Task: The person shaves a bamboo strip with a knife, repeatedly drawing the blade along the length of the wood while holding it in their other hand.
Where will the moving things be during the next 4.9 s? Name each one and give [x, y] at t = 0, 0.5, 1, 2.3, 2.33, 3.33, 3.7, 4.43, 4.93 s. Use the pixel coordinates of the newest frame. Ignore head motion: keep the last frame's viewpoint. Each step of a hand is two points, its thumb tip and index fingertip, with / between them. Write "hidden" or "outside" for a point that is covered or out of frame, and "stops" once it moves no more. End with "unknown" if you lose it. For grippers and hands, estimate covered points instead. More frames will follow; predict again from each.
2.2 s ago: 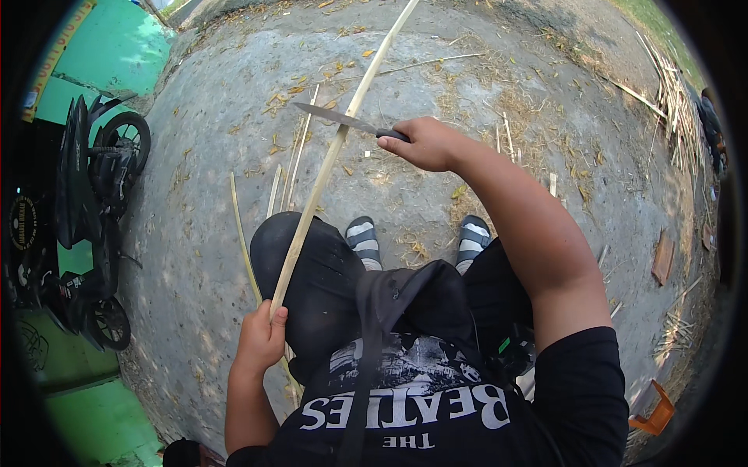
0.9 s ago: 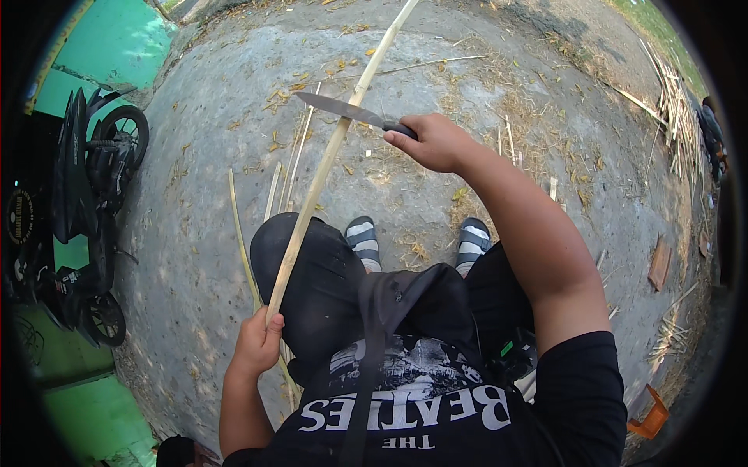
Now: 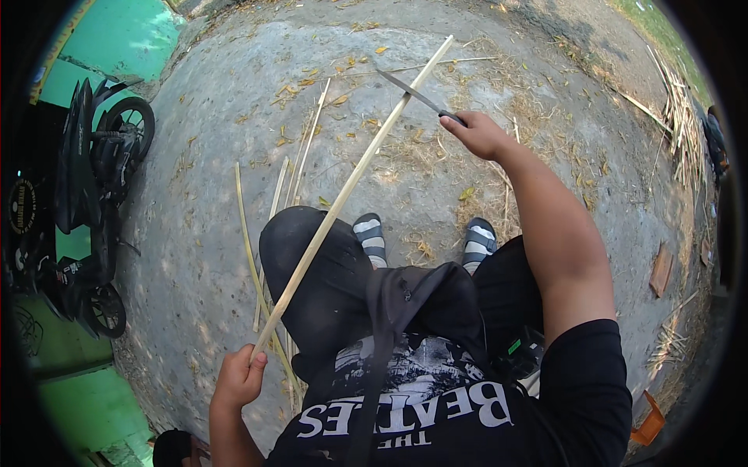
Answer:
long pale bamboo strip: [352, 183] [357, 162] [350, 161] [350, 152] [349, 152] [351, 158] [366, 170] [368, 154] [353, 156]
large knife with black handle: [423, 99] [344, 184] [372, 123] [385, 102] [378, 110] [359, 137] [353, 156] [386, 112] [369, 128]
left hand: [263, 354]/[258, 366] [279, 337]/[280, 348] [284, 333]/[282, 343] [286, 332]/[278, 340] [285, 332]/[278, 340] [284, 332]/[278, 338] [275, 331]/[266, 337] [281, 327]/[273, 333] [282, 327]/[275, 335]
right hand: [438, 120]/[452, 133] [380, 195]/[399, 187] [397, 143]/[417, 147] [409, 126]/[426, 138] [404, 134]/[422, 142] [400, 146]/[423, 149] [386, 168]/[407, 163] [418, 131]/[437, 138] [408, 138]/[428, 141]

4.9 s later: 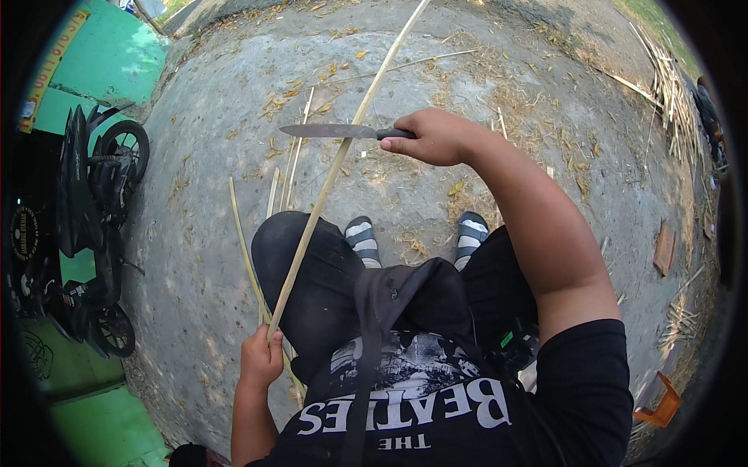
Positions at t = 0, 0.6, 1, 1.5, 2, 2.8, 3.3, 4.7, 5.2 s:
long pale bamboo strip: [339, 160] [353, 158] [357, 160] [350, 145] [352, 152] [317, 139] [333, 119] [335, 127] [324, 128]
large knife with black handle: [349, 131] [393, 93] [406, 86] [340, 165] [334, 195] [313, 209] [313, 203] [301, 199] [308, 190]
left hand: [279, 330]/[274, 338] [275, 326]/[269, 333] [278, 327]/[270, 331] [295, 318]/[292, 331] [298, 305]/[296, 318] [296, 301]/[298, 315] [302, 255]/[307, 272] [313, 251]/[305, 267] [308, 252]/[305, 266]
right hand: [387, 138]/[410, 139] [406, 117]/[426, 130] [415, 111]/[438, 124] [372, 180]/[398, 174] [367, 198]/[390, 192] [347, 221]/[372, 204] [353, 201]/[375, 187] [336, 207]/[360, 192] [341, 201]/[367, 188]

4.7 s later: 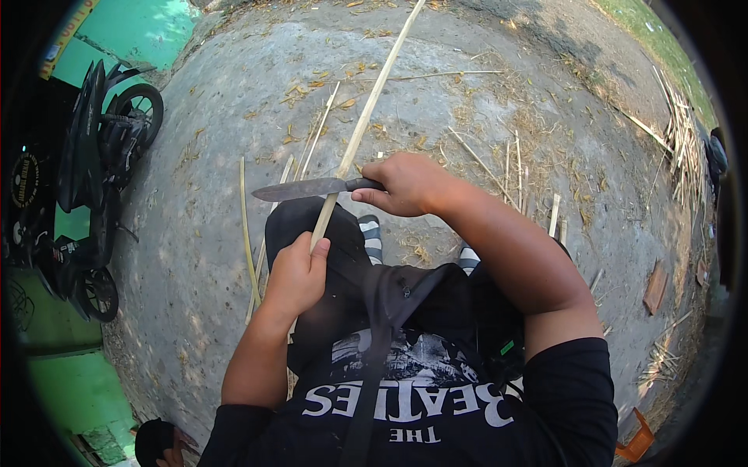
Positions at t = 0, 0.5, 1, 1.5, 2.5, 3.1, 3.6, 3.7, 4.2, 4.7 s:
long pale bamboo strip: [363, 121] [352, 122] [349, 123] [349, 128] [355, 122] [345, 124] [349, 113] [343, 109] [337, 94] [350, 98]
large knife with black handle: [320, 187] [328, 179] [334, 173] [319, 202] [327, 188] [337, 159] [334, 153] [333, 145] [335, 128] [329, 171]
left hand: [325, 240]/[314, 256] [319, 241]/[313, 255] [321, 241]/[313, 258] [323, 241]/[314, 258] [323, 243]/[314, 255] [314, 242]/[314, 258] [310, 239]/[322, 257] [306, 235]/[323, 250] [301, 241]/[318, 244] [320, 242]/[320, 238]
right hand: [355, 199]/[378, 189] [361, 194]/[385, 186] [368, 187]/[393, 183] [360, 207]/[385, 195] [362, 202]/[386, 192] [376, 182]/[394, 169] [383, 168]/[396, 152] [381, 169]/[394, 153] [386, 153]/[392, 132] [372, 183]/[388, 168]

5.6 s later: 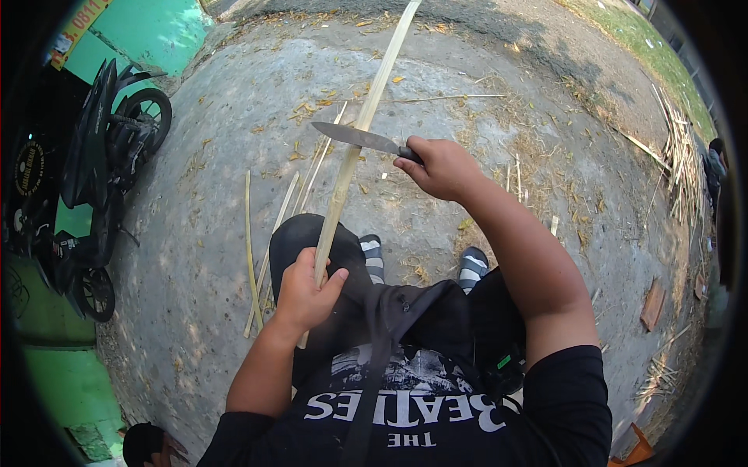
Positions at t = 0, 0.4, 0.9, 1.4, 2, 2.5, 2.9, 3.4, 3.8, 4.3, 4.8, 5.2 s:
long pale bamboo strip: [362, 125] [367, 128] [378, 140] [372, 142] [360, 141] [361, 140] [362, 140] [362, 141] [355, 140] [355, 138] [350, 139] [356, 143]
large knife with black handle: [369, 140] [371, 144] [345, 194] [333, 209] [338, 198] [356, 159] [357, 166] [340, 194] [346, 183] [343, 199] [338, 201] [337, 197]
right hand: [394, 165]/[413, 161] [391, 178]/[408, 171] [378, 209]/[395, 195] [372, 212]/[389, 198] [375, 204]/[395, 193] [382, 188]/[404, 181] [384, 190]/[405, 184] [376, 204]/[395, 192] [380, 196]/[399, 186] [373, 210]/[392, 196] [371, 213]/[390, 200] [374, 203]/[395, 193]

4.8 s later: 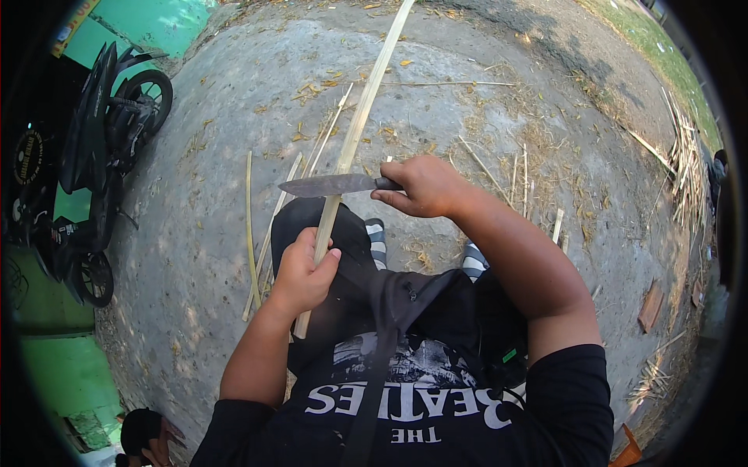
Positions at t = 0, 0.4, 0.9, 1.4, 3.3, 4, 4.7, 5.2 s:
long pale bamboo strip: [359, 120] [365, 125] [363, 123] [355, 121] [451, 98] [414, 126] [369, 126] [374, 126]
large knife with black handle: [344, 183] [343, 179] [359, 147] [337, 189] [427, 94] [358, 178] [346, 192] [358, 164]
left hand: [336, 251]/[328, 243] [338, 255]/[329, 244] [336, 254]/[327, 244] [335, 255]/[326, 246] [323, 283]/[304, 264] [323, 269]/[315, 275] stops
right hand: [378, 198]/[398, 185] [382, 188]/[403, 178] [385, 175]/[408, 168] [376, 197]/[399, 182] [410, 145]/[403, 134] [396, 206]/[408, 189] [382, 211]/[403, 200] [388, 196]/[409, 191]

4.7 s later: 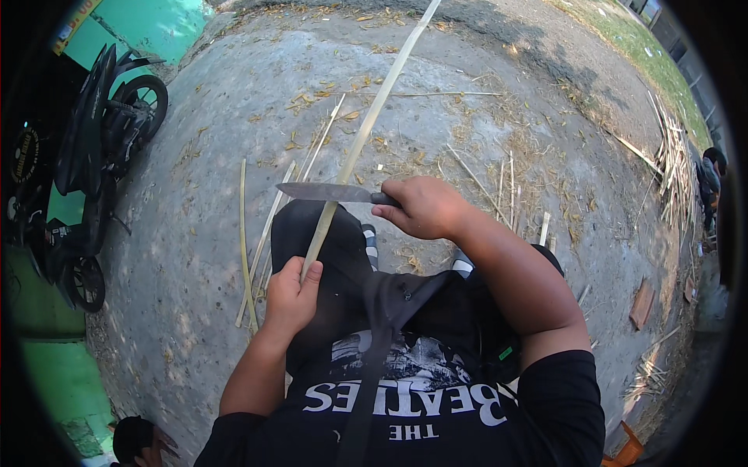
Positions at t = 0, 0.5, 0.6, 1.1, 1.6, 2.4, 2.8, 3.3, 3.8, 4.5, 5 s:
long pale bamboo strip: [363, 132] [367, 132] [359, 133] [367, 137] [366, 139] [364, 141] [366, 142] [361, 141] [377, 136] [371, 141] [389, 141]
large knife with black handle: [341, 193] [353, 168] [334, 206] [338, 190] [334, 201] [332, 204] [337, 199] [343, 172] [375, 144] [351, 192] [377, 159]
left hand: [320, 262]/[311, 273] [323, 264]/[312, 273] [322, 264]/[311, 273] [324, 266]/[312, 273] [324, 266]/[312, 271] [323, 268]/[311, 272] [324, 268]/[312, 273] [332, 279]/[310, 279] [334, 282]/[310, 277] [329, 278]/[312, 275] [326, 272]/[314, 272]
right hand: [376, 211]/[395, 200] [381, 197]/[400, 192] [372, 216]/[393, 210] [373, 209]/[394, 204] [367, 216]/[386, 206] [371, 215]/[390, 205] [373, 209]/[394, 198] [370, 201]/[393, 190] [391, 175]/[412, 175] [393, 204]/[405, 200] [410, 185]/[418, 185]

